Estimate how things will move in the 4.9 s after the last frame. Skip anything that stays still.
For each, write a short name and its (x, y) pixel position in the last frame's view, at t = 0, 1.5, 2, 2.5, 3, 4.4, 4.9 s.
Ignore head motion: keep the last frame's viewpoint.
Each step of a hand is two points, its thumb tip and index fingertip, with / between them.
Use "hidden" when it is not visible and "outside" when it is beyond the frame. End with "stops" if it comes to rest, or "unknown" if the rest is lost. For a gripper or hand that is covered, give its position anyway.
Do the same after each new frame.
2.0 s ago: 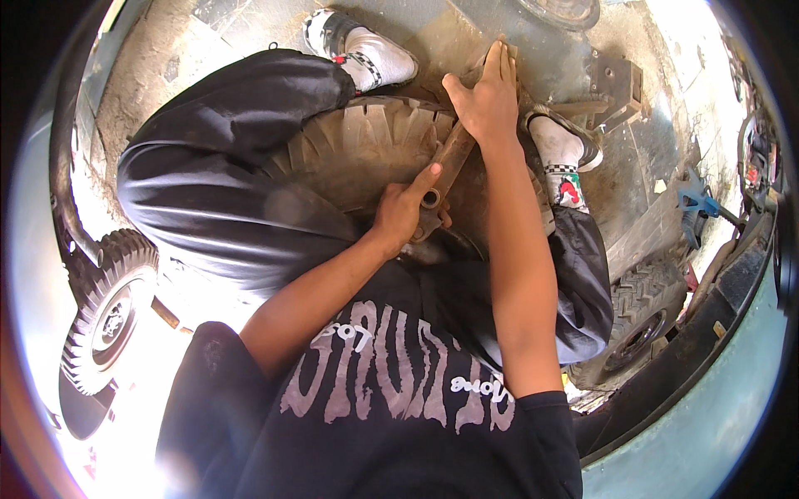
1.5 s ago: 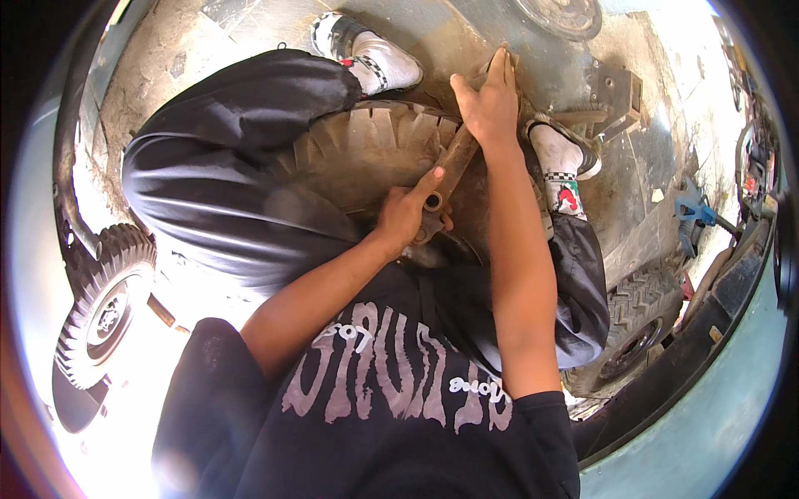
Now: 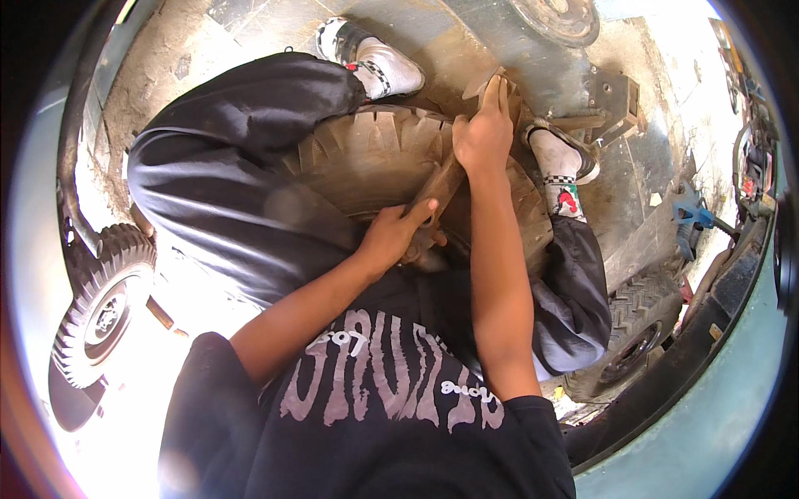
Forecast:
rusty curved metal pedal arm: (453, 168) (450, 166) (457, 158) stops
small piece of brown sandpaper: (509, 85) (507, 68) (496, 115) (505, 145) (500, 123) (500, 110) (494, 133)
left hand: (435, 199)/(435, 229) (427, 224)/(422, 162) (423, 224)/(422, 162) (430, 222)/(410, 177) (437, 216)/(422, 214) stops
right hand: (468, 115)/(501, 79) (454, 104)/(494, 61) (451, 161)/(486, 120) (512, 157)/(519, 141) (503, 133)/(511, 128) (490, 110)/(503, 117) (489, 138)/(498, 134)

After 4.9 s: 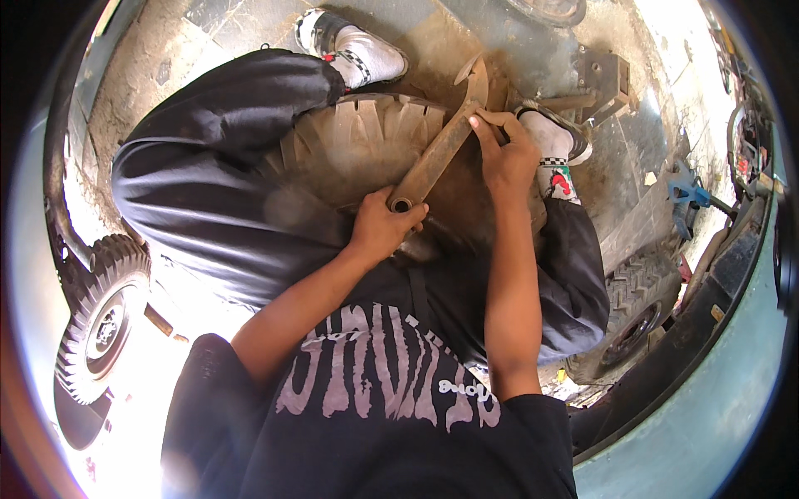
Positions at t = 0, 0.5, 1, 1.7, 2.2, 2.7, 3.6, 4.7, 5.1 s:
small piece of brown sandpaper: (481, 116) (481, 87) (479, 79) (490, 95) (487, 81) (490, 69) (491, 73) (492, 63) (486, 93)
left hand: (425, 207)/(415, 206) (425, 207)/(414, 207) (427, 188)/(415, 202) (429, 187)/(417, 201) (431, 194)/(418, 202) stops
right hand: (475, 121)/(485, 117) (475, 92)/(483, 98) (472, 82)/(481, 89) (479, 95)/(488, 103) (480, 81)/(486, 89) (481, 69)/(489, 79) (481, 76)/(494, 91) (482, 66)/(497, 82) (477, 91)/(493, 108)

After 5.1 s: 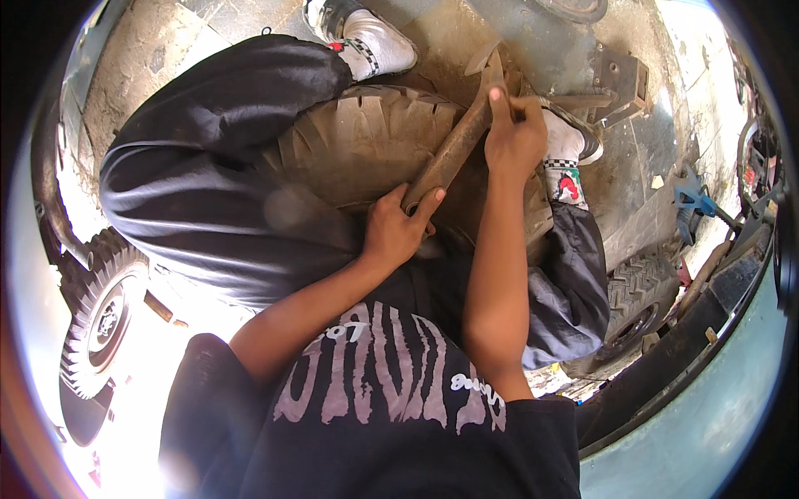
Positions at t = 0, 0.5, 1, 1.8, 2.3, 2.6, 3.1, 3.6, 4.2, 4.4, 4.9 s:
small piece of brown sandpaper: (502, 91) (496, 104) (496, 123) (503, 88) (504, 69) (499, 114) (508, 104) (521, 92) (502, 96) (493, 121) (489, 123)
left hand: (443, 193)/(425, 200) (441, 193)/(423, 201) (444, 191)/(426, 201) (444, 193)/(427, 199) (444, 191)/(426, 200) (444, 193)/(423, 202) (443, 197)/(422, 204) (444, 194)/(424, 203) (453, 204)/(439, 220) (453, 207)/(437, 223) (449, 202)/(433, 216)
right hand: (493, 88)/(507, 106) (489, 102)/(505, 118) (487, 121)/(504, 132) (496, 91)/(509, 103) (500, 71)/(509, 73) (491, 115)/(503, 120) (498, 106)/(500, 119) (515, 92)/(516, 99) (497, 106)/(508, 109) (489, 119)/(500, 122) (482, 124)/(493, 124)

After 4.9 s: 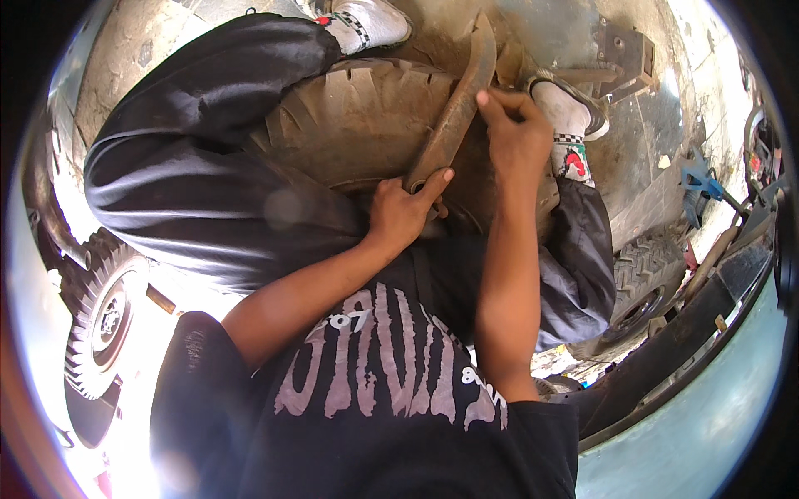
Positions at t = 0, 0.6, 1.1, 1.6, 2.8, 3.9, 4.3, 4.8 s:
small piece of brown sandpaper: (488, 94) (497, 79) (486, 97) (478, 129) (464, 138) (460, 147) (491, 84) (493, 79)
left hand: (448, 177)/(432, 193) (451, 176)/(433, 192) (451, 177)/(433, 188) (450, 172)/(432, 182) (446, 170)/(429, 182) (444, 171)/(425, 181) (426, 155)/(427, 179) (426, 153)/(428, 184)
right hand: (480, 95)/(492, 95) (487, 81)/(500, 85) (479, 97)/(491, 102) (470, 126)/(481, 130) (462, 135)/(473, 141) (456, 142)/(470, 149) (486, 91)/(498, 98) (485, 88)/(500, 95)

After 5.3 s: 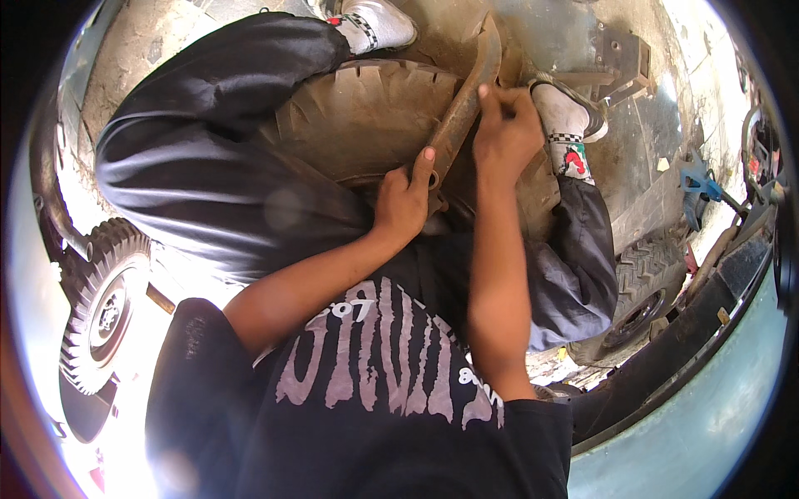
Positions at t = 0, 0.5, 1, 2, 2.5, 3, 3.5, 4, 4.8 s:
small piece of brown sandpaper: (489, 89) (463, 139) (456, 157) (504, 58) (462, 132) (488, 89) (496, 40) (490, 76) (497, 50)
right hand: (481, 91)/(494, 98) (459, 136)/(470, 143) (457, 146)/(468, 154) (495, 61)/(508, 70) (461, 130)/(473, 138) (484, 87)/(495, 96) (491, 45)/(503, 56) (483, 75)/(495, 85) (493, 52)/(505, 57)

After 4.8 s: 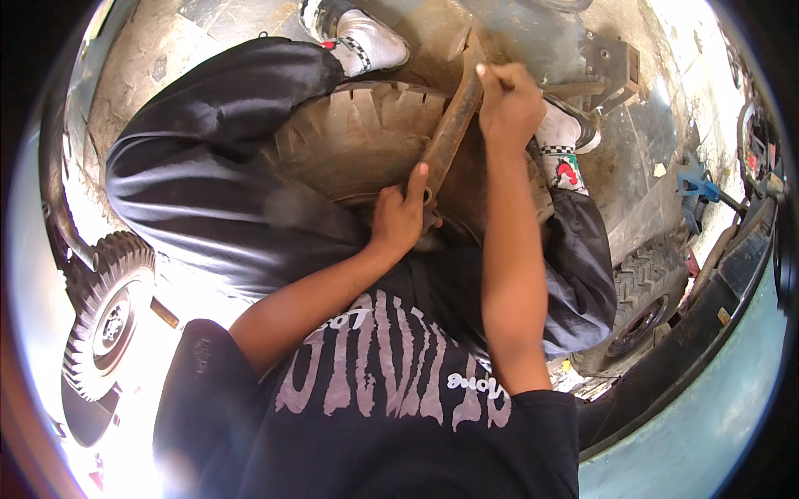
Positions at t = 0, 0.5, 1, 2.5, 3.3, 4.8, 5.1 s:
small piece of brown sandpaper: (486, 67) (455, 131) (440, 136) (433, 172) (420, 159) (434, 183) (435, 178)
left hand: (422, 164)/(427, 202) (426, 165)/(420, 202) (427, 166)/(421, 200) (428, 184)/(437, 188) (440, 212)/(425, 191) (427, 213)/(423, 184) (437, 211)/(421, 183)
right hand: (482, 70)/(493, 74) (452, 133)/(464, 133) (441, 131)/(453, 133) (440, 182)/(444, 169) (432, 175)/(424, 161) (438, 191)/(438, 178) (438, 186)/(438, 174)

